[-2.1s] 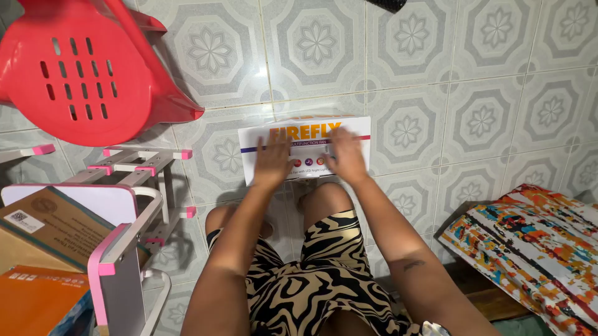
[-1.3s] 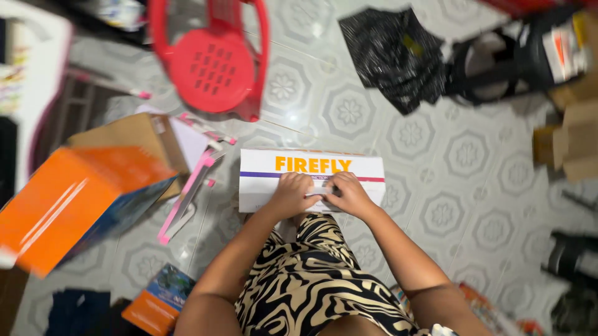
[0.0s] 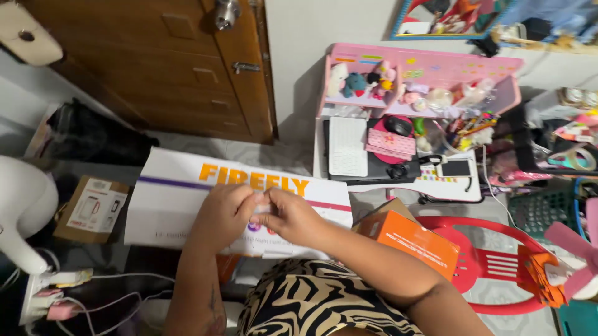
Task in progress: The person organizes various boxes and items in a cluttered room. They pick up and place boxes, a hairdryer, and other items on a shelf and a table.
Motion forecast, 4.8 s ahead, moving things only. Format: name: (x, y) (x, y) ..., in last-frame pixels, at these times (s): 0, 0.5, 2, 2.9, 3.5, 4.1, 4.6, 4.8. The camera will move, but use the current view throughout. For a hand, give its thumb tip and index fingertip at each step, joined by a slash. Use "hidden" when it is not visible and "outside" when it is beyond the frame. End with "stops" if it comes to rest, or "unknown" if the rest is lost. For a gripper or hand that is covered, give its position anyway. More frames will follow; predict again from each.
white Firefly fan box: (239, 205) (228, 154) (14, 98) outside outside outside outside outside
left hand: (257, 196)/(249, 204) (214, 119)/(217, 138) outside outside outside (22, 100)/(31, 104) outside outside
right hand: (252, 220)/(260, 209) (227, 137)/(231, 141) (5, 83)/(8, 75) outside outside outside outside outside

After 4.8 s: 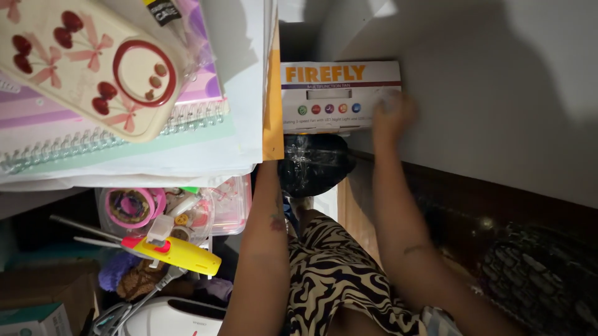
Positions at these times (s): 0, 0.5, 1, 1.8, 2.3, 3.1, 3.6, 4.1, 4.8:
white Firefly fan box: (335, 96) (333, 97) (334, 104) (320, 88) stops
left hand: (272, 111)/(266, 101) (271, 110)/(263, 99) (268, 109)/(259, 95) outside outside outside outside outside outside
right hand: (376, 101)/(391, 92) (380, 115)/(404, 121) (387, 123)/(398, 119) (233, 308)/(228, 315) outside outside outside outside outside

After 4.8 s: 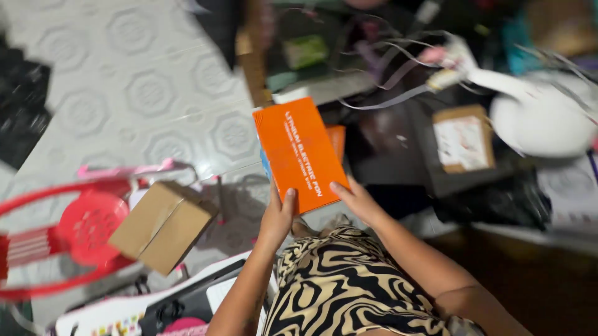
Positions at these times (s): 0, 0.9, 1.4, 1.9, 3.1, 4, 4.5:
orange lithium electric fan box: (299, 155) outside outside outside outside outside outside
left hand: (291, 191)/(274, 175) outside outside outside outside outside outside
right hand: (333, 185)/(330, 177) outside outside outside outside outside outside

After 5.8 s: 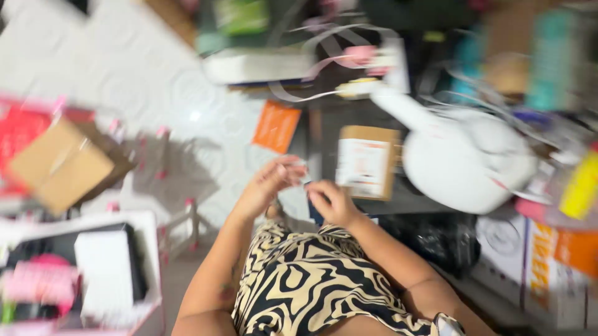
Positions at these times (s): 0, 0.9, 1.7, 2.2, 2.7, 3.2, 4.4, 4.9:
orange and blue taped fan box: (277, 127) (277, 127) (244, 131) (238, 169) (479, 295) outside outside outside
left hand: (282, 170)/(295, 161) (236, 144)/(232, 142) (209, 139)/(213, 138) (166, 165)/(174, 157) (387, 291)/(416, 252) outside outside outside
right hand: (314, 195)/(310, 189) (288, 124)/(295, 123) (271, 120)/(275, 122) (288, 185)/(300, 171) outside outside outside outside

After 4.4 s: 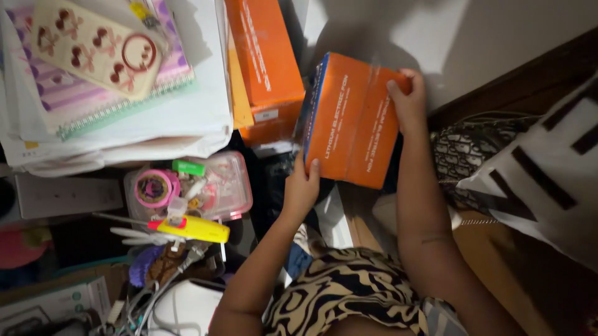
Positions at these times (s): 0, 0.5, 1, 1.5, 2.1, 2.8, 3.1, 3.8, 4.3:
orange lithium electric fan box: (266, 65) (266, 65) (266, 65) (266, 65) (266, 65) (266, 65) (266, 65) (258, 55) (263, 61)
orange and blue taped fan box: (353, 121) (350, 117) (367, 169) (367, 136) (355, 111) (343, 81) (341, 64) (340, 63) (345, 67)
left hand: (316, 160)/(301, 148) (311, 163)/(298, 150) (306, 156)/(303, 154) (330, 87)/(322, 94) (330, 159)/(307, 137) (306, 114)/(300, 111) (303, 100)/(298, 101) (255, 116)/(250, 115) (245, 110)/(236, 103)
right hand: (389, 80)/(399, 68) (382, 83)/(394, 64) (411, 188)/(435, 170) (404, 179)/(427, 166) (391, 134)/(416, 122) (368, 122)/(343, 118) (368, 101)/(343, 97) (331, 113)/(341, 80) (321, 114)/(334, 87)

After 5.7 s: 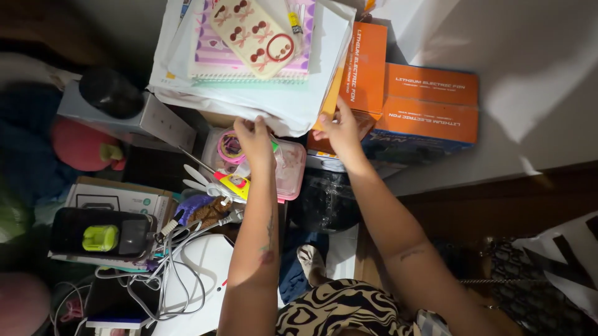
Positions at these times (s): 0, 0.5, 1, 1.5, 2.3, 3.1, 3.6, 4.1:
stack of papers with notebooks on top: (250, 54) (244, 44) (212, 91) hidden hidden hidden hidden hidden
left hand: (260, 115)/(247, 110) (257, 102)/(247, 100) (212, 266)/(199, 246) outside outside outside outside outside
right hand: (322, 113)/(330, 92) (321, 107)/(327, 89) (260, 262)/(252, 240) outside outside outside outside outside

